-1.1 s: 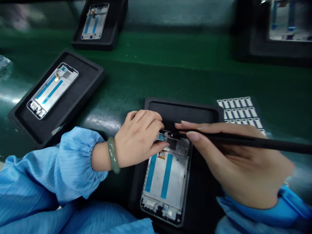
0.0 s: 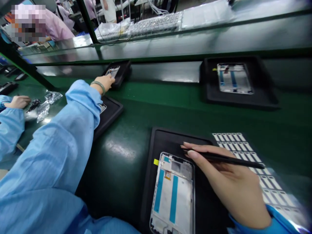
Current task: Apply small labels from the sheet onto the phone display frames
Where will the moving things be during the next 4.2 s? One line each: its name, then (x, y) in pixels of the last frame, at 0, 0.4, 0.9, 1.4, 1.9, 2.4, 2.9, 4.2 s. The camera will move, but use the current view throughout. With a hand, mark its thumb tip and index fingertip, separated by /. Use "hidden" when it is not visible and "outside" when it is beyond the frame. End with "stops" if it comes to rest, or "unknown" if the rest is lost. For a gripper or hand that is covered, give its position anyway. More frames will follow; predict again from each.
black tweezers: (222, 159) (218, 158) (213, 163) (210, 166) (209, 168) (214, 168) (208, 165) (215, 165)
black foam tray with phone frame: (183, 189) (183, 189) (183, 189) (181, 190) (180, 187) (177, 182) (178, 182) (176, 190)
black foam tray with phone frame: (117, 73) (101, 90) (85, 114) stops
left hand: (115, 88)/(114, 83) (92, 110)/(91, 111) (82, 149)/(82, 145) (168, 159)/(165, 153) (167, 158)/(165, 154) (168, 157)/(165, 154) (167, 153)/(164, 154) (166, 160)/(163, 154)
right hand: (190, 151)/(189, 149) (188, 152)/(186, 150) (183, 157)/(182, 153) (182, 161)/(181, 155) (181, 162)/(180, 157) (182, 160)/(184, 155) (177, 158)/(179, 152) (184, 157)/(186, 155)

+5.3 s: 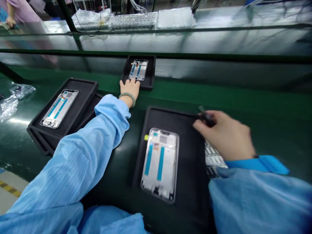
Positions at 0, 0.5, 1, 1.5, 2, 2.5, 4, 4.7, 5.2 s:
black tweezers: (206, 117) outside outside outside (265, 213) outside hidden (232, 148) (181, 133)
black foam tray with phone frame: (172, 162) (219, 90) (163, 78) stops
black foam tray with phone frame: (139, 72) (142, 87) (154, 156) (155, 148) (155, 148) (155, 148) (155, 148) (156, 157) (155, 159)
small label: hidden hidden hidden hidden hidden hidden (187, 168) (187, 145) (150, 134)
left hand: (136, 86)/(140, 84) (140, 106)/(143, 108) outside/(162, 202) (193, 104)/(183, 101) outside/(224, 210) outside/(239, 204) (181, 170)/(188, 171) (153, 139)/(156, 123) (145, 154)/(145, 143)
right hand: (197, 118)/(201, 118) (284, 81)/(287, 74) (306, 164)/(257, 167) (302, 222)/(279, 209) (251, 203)/(248, 207) outside/(292, 220) unknown

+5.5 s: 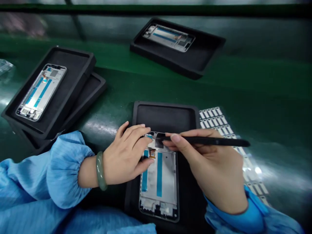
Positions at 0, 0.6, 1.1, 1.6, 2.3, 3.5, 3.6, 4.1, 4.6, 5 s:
black tweezers: (203, 140) (203, 141) (202, 141) (225, 142) (199, 134) (201, 137) (201, 137) (199, 137) (209, 137) (200, 140)
left hand: (153, 157)/(153, 143) (153, 157)/(153, 142) (153, 157)/(155, 141) (154, 156)/(156, 140) (154, 158)/(156, 141) (154, 158)/(156, 142) (154, 158)/(156, 142) (152, 156)/(157, 138) stops
right hand: (173, 134)/(180, 135) (170, 135)/(177, 136) (169, 134)/(176, 136) (179, 132)/(190, 129) (166, 132)/(174, 127) (166, 132)/(171, 131) (166, 132)/(171, 131) (164, 133)/(168, 131) (170, 133)/(180, 129) (163, 136)/(169, 131)

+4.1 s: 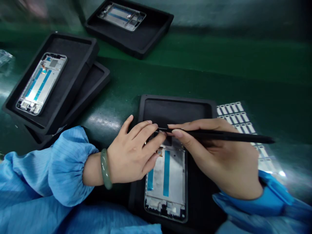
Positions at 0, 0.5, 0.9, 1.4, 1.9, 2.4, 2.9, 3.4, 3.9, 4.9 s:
black tweezers: (217, 135) (232, 134) (218, 137) (216, 139) (220, 130) (215, 132) (212, 127) (214, 133) (219, 137) (222, 141)
left hand: (159, 153)/(165, 134) (162, 154)/(163, 132) (163, 156)/(163, 133) (162, 155)/(163, 132) (162, 154)/(163, 133) (162, 154)/(163, 132) (163, 155)/(163, 132) (163, 155)/(164, 133) (157, 132)/(160, 127) (159, 125)/(160, 129)
right hand: (175, 129)/(179, 126) (181, 129)/(194, 124) (173, 132)/(181, 127) (171, 134)/(179, 127) (175, 127)/(184, 122) (171, 128)/(178, 124) (171, 127)/(177, 121) (171, 128)/(178, 124) (176, 131)/(183, 125) (176, 131)/(182, 128)

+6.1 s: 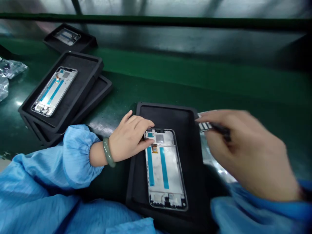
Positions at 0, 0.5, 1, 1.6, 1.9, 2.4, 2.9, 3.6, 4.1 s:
black tweezers: (218, 129) (211, 103) (218, 124) (229, 159) hidden outside (280, 221) outside outside
black foam tray with phone frame: hidden (178, 107) (217, 27) stops
black foam tray with phone frame: hidden outside outside outside (226, 152) (159, 165) (159, 155) stops
left hand: (153, 138)/(153, 128) (134, 114)/(136, 98) (172, 100)/(172, 91) (208, 110)/(200, 90) (195, 142)/(169, 99) (142, 155)/(140, 127) outside/(232, 219) outside/(235, 220) outside/(238, 221)
right hand: (204, 132)/(191, 126) (200, 102)/(193, 97) outside (222, 152)/(232, 149) unknown

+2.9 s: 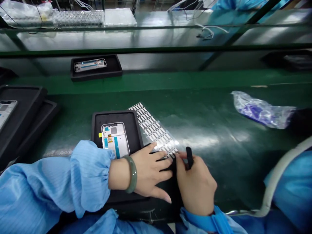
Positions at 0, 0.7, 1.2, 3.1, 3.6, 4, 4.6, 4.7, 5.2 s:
black tweezers: (188, 157) (206, 175) (206, 176) (205, 179) (195, 183) (230, 188) (193, 176) (193, 175) (220, 156)
left hand: (174, 205)/(172, 172) (177, 213)/(174, 171) (179, 212)/(175, 171) (178, 223)/(173, 176) (178, 224)/(173, 178) (177, 223)/(173, 177) (177, 222)/(172, 177) (177, 221)/(171, 178) (179, 220)/(173, 177)
right hand: (178, 153)/(180, 157) (182, 159)/(185, 163) (182, 162)/(185, 165) (180, 166)/(180, 165) (174, 168)/(174, 167) (215, 163)/(203, 160) (180, 166)/(175, 170) (178, 165)/(174, 172) (211, 146)/(206, 151)

